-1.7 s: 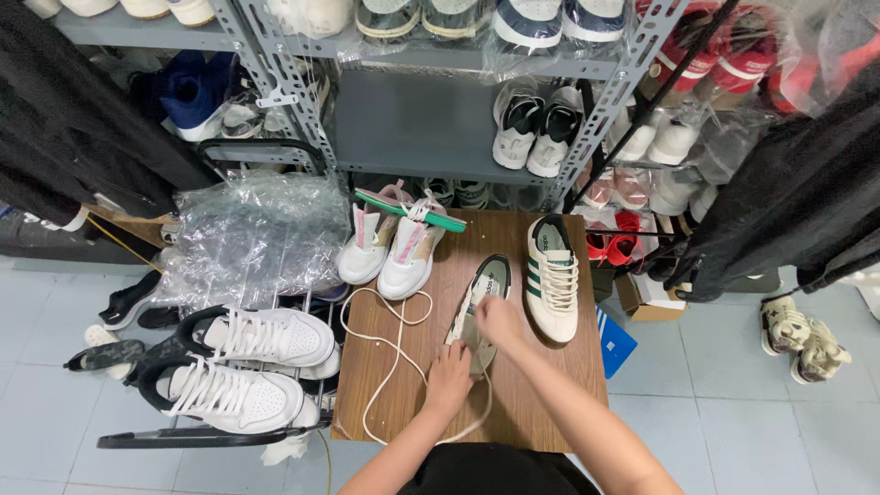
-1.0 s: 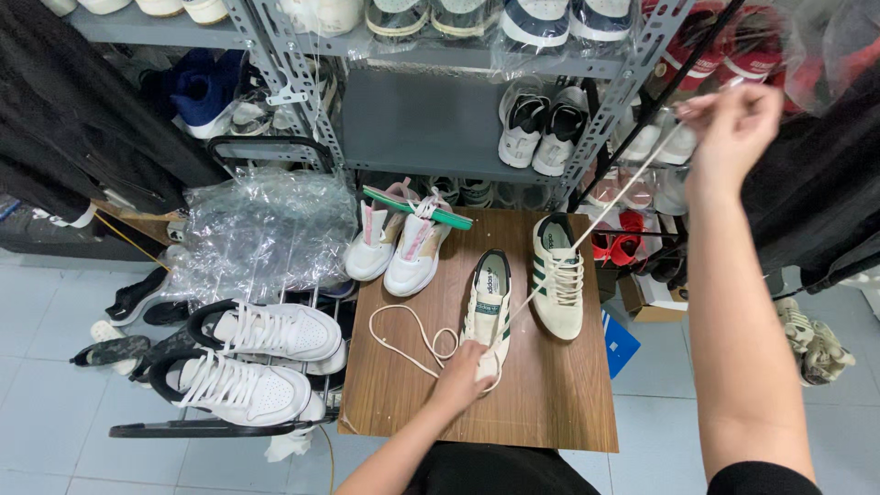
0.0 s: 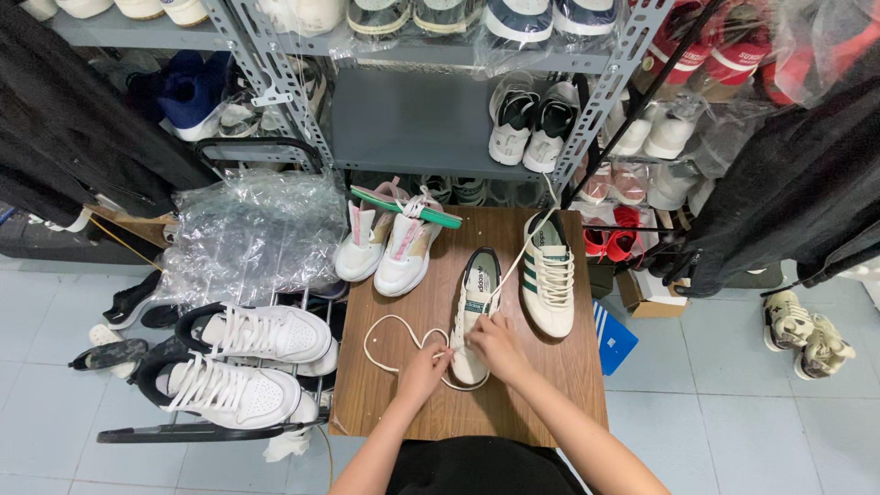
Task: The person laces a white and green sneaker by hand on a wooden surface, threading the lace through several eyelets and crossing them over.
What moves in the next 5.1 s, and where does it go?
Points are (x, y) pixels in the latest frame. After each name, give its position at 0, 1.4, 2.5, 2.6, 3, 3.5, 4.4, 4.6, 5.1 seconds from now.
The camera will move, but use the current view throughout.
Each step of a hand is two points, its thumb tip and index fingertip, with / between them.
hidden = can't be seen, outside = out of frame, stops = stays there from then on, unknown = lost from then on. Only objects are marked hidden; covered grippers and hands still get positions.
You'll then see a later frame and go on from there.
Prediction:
cream shoelace: (443, 351) (439, 346) (440, 344) (440, 344) (438, 345) (437, 344) (483, 316) (490, 307) (466, 357)
left hand: (450, 352)/(448, 355) (455, 349)/(451, 356) (455, 348)/(460, 355) (455, 348)/(458, 350) (454, 344)/(455, 353) (449, 344)/(450, 356) (476, 361)/(451, 355) (486, 372)/(468, 362) (472, 266)/(475, 257)
right hand: (473, 348)/(469, 340) (466, 348)/(462, 342) (466, 350)/(465, 344) (467, 350)/(464, 343) (465, 347)/(462, 342) (462, 349)/(460, 343) (533, 242)/(526, 241) (538, 214)/(537, 211) (507, 253)/(522, 232)

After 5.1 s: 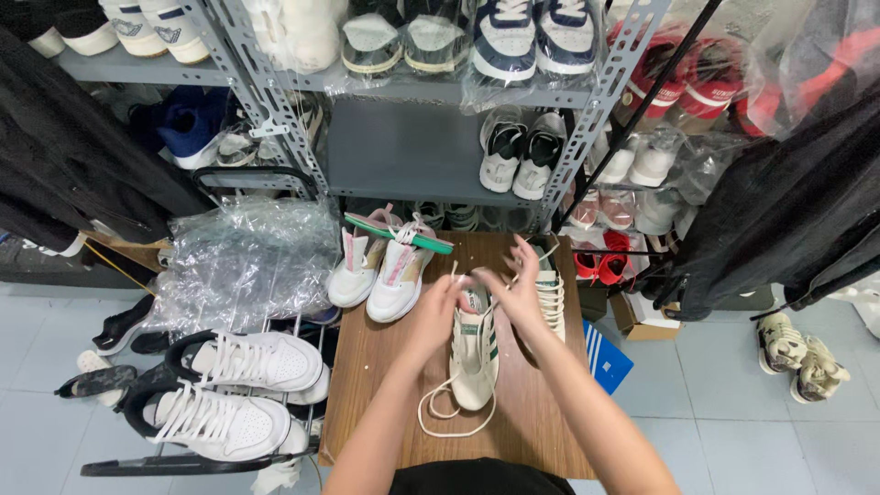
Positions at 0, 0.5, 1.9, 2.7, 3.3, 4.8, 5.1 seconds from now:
white and green sneaker: (474, 346) (474, 346) (474, 346) (474, 346) (474, 346) (484, 407) (485, 370)
cream shoelace: (454, 378) (454, 375) (494, 374) (494, 376) (480, 372) (333, 225) (393, 190)
left hand: (460, 289)/(463, 280) (436, 297)/(453, 290) (490, 336)/(504, 336) (495, 350)/(505, 351) (462, 292)/(469, 288) (221, 72)/(237, 76) (301, 9)/(309, 11)
right hand: (495, 276)/(509, 257) (550, 241)/(534, 246) (513, 324)/(508, 317) (500, 336)/(495, 327) (506, 397)/(505, 389) (521, 450)/(516, 435) (506, 421)/(501, 410)

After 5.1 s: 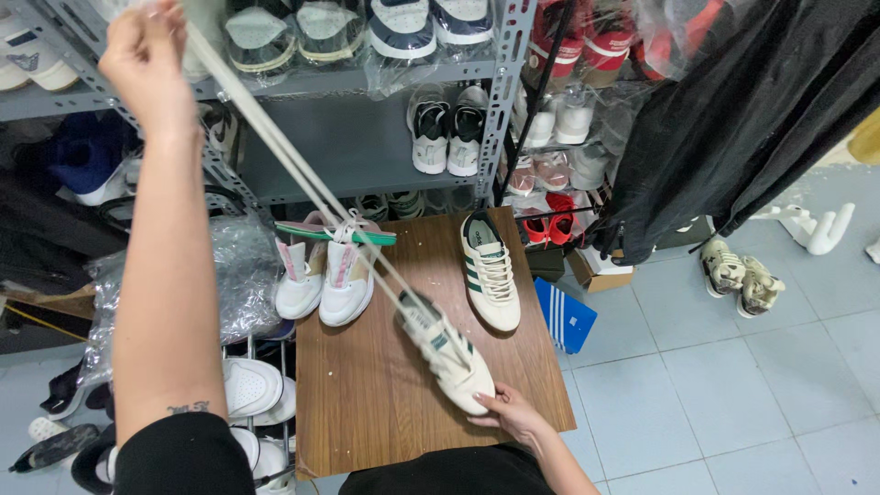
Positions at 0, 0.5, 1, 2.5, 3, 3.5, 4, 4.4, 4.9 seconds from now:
white and green sneaker: (447, 352) (443, 343) (438, 344) (432, 341) (431, 343) (431, 343) (431, 343) (434, 341) (428, 320)
cream shoelace: (314, 190) (392, 271) (391, 278) (395, 275) (417, 285) (415, 313) (431, 365) (437, 368) (432, 345)
left hand: (162, 11)/(174, 12) (385, 193)/(375, 154) (442, 374)/(431, 360) (434, 367)/(428, 361) (437, 356)/(442, 342) (419, 368)/(428, 344) (262, 371)/(253, 357) (435, 422)/(406, 350) (438, 392)/(406, 333)
right hand: (478, 396)/(473, 386) (455, 397)/(477, 405) (447, 353)/(447, 333) (439, 350)/(437, 341) (449, 343)/(442, 336) (439, 333)/(425, 325) (564, 309)/(570, 329) (458, 396)/(456, 345) (452, 348)/(459, 333)

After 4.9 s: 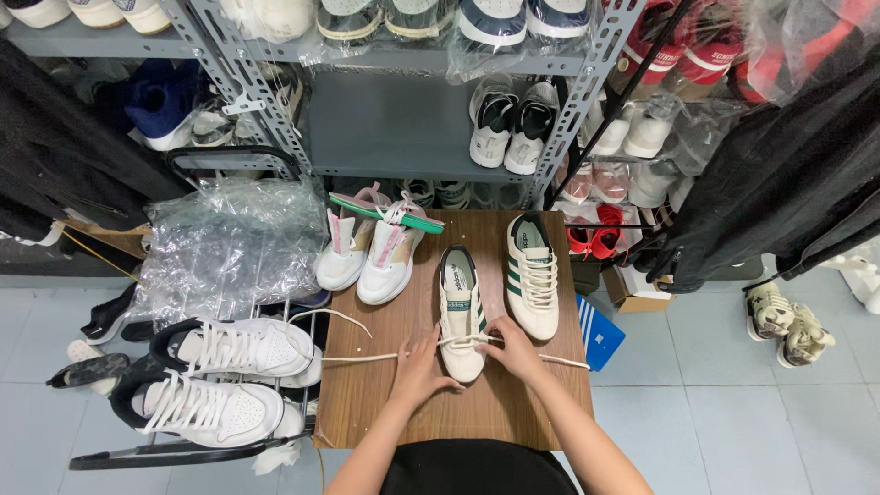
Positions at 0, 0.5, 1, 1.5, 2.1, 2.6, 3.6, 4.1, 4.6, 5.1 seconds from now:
cream shoelace: (461, 341) (430, 349) (451, 343) (423, 358) (419, 360) (421, 361) (414, 359) (415, 354) (399, 320) (421, 331)
left hand: (460, 389)/(435, 325) (492, 321)/(511, 342) (405, 331)/(417, 352) (373, 393)/(379, 389) (357, 392)/(357, 387) (355, 390)/(355, 388) (467, 342)/(470, 333) (462, 331)/(458, 325) (235, 267)/(240, 263) (404, 322)/(401, 308)
right hand: (480, 348)/(489, 333) (531, 341)/(546, 349) (543, 339)/(541, 330) (508, 342)/(509, 334) (516, 339)/(514, 330) (524, 337)/(529, 339) (476, 338)/(474, 318) (482, 339)/(479, 325) stops

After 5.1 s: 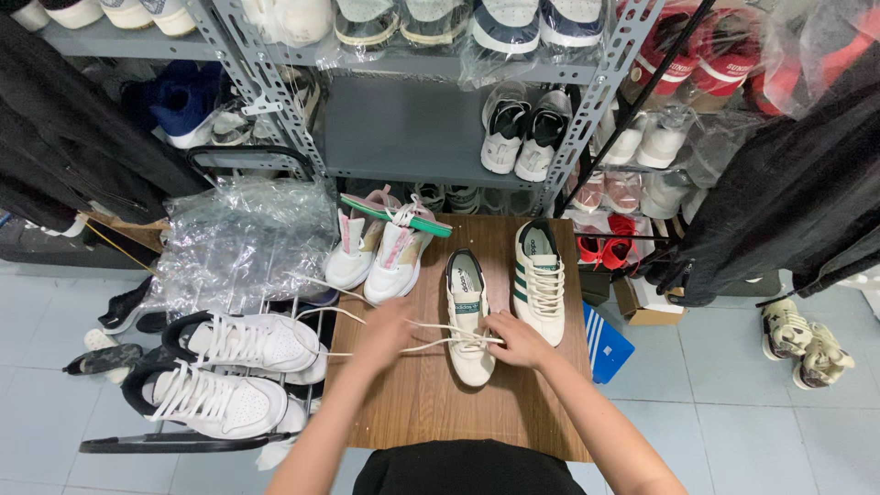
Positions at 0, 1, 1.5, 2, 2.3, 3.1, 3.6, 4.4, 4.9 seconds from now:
cream shoelace: (426, 334) (478, 347) (481, 311) (437, 338) (448, 333) (442, 344) (446, 344) stops
left hand: (410, 324)/(408, 310) (435, 364)/(436, 352) (397, 359)/(391, 366) (332, 306)/(326, 291) (364, 313)/(366, 297) (430, 332)/(438, 329) (436, 336)/(426, 332) (444, 337)/(441, 342) (442, 342)/(438, 340)
right hand: (491, 348)/(484, 330) (536, 290)/(532, 295) (617, 307)/(630, 275) (456, 365)/(450, 339) (497, 349)/(499, 364) (464, 340)/(462, 333) (473, 365)/(471, 353) (462, 345)/(458, 334) (458, 347)/(456, 338)

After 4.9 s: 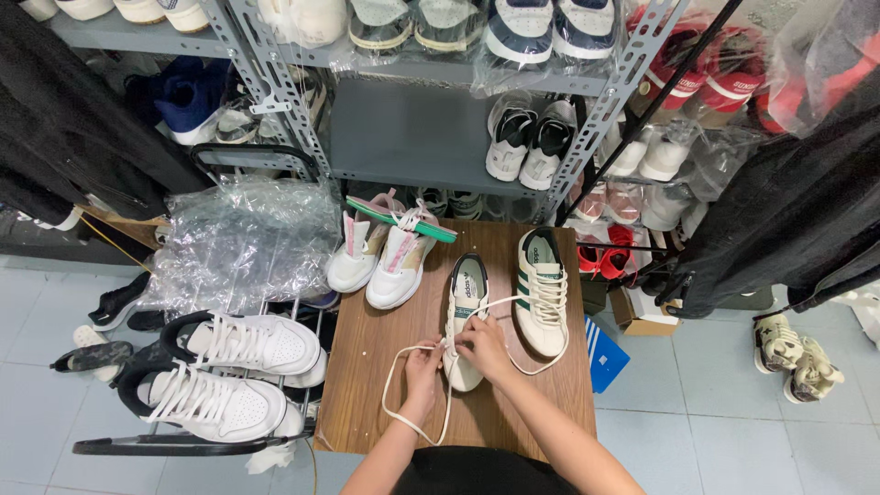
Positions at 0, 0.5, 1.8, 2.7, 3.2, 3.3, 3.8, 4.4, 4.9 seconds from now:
cream shoelace: (451, 346) (455, 344) (491, 329) (501, 346) (441, 331) (434, 327) (442, 340) (443, 347) (431, 352)
left hand: (442, 346)/(438, 344) (454, 343)/(440, 336) (460, 382)/(457, 335) (478, 328)/(475, 326) (289, 272)/(292, 269) (284, 277)/(268, 280) (492, 328)/(494, 321) (411, 347)/(421, 361) (386, 366)/(387, 377)
right hand: (458, 351)/(456, 342) (476, 341)/(481, 338) (489, 347)/(496, 344) (504, 388)/(508, 392) (537, 361)/(544, 373) (549, 348)/(560, 364) (553, 362)/(547, 349) (535, 333)/(532, 332) (505, 339)/(505, 335)

